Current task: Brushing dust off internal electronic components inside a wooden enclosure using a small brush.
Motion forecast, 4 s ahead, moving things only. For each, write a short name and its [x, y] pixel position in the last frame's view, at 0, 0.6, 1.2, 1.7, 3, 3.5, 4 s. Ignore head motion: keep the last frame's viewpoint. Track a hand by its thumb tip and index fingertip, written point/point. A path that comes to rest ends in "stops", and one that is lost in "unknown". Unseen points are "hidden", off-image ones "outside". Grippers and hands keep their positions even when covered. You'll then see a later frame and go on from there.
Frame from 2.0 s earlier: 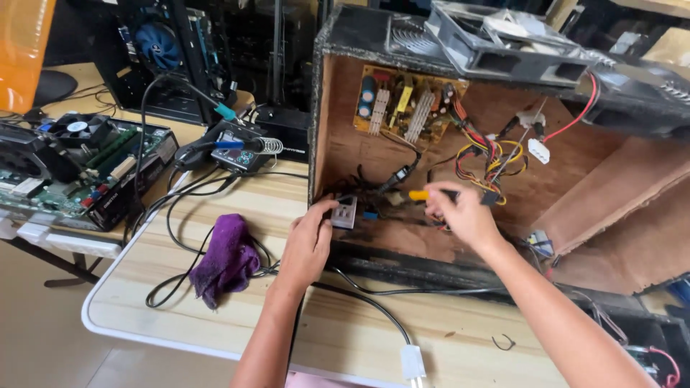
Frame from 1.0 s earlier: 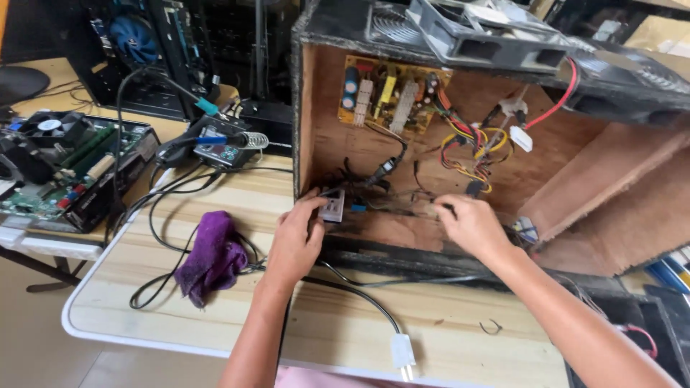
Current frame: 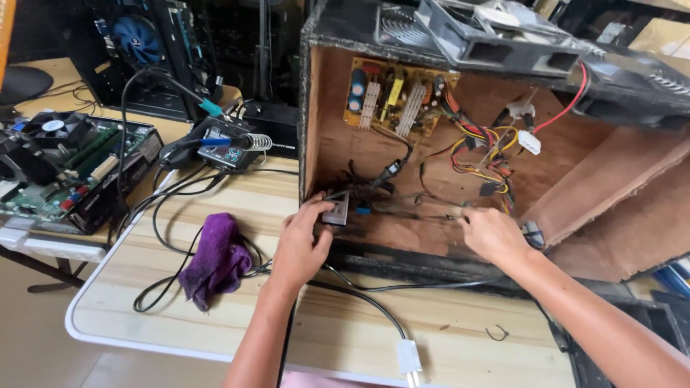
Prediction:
small yellow-handled paintbrush: [458, 219] [434, 216] [417, 219] [401, 207] [367, 205] [373, 208] [456, 233]
left hand: [327, 228]/[333, 205] [324, 228]/[333, 204] [322, 226]/[331, 206] [312, 224]/[329, 200] [299, 207]/[325, 196] [305, 210]/[328, 199] [309, 213]/[325, 202]
right hand: [458, 222]/[464, 221] [431, 200]/[433, 205] [414, 199]/[414, 215] [399, 192]/[396, 198] [370, 180]/[371, 190] [376, 187]/[378, 197] [449, 212]/[458, 224]

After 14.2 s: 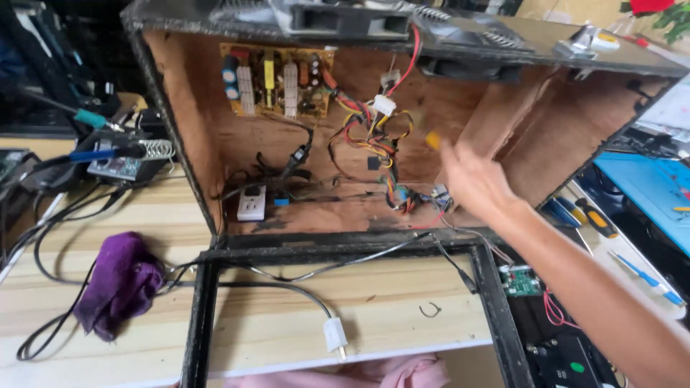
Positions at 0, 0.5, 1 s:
small yellow-handled paintbrush: [434, 141] [484, 115] [522, 160]
right hand: [465, 170]/[454, 142] [511, 151]/[497, 119] [552, 196]/[555, 174]

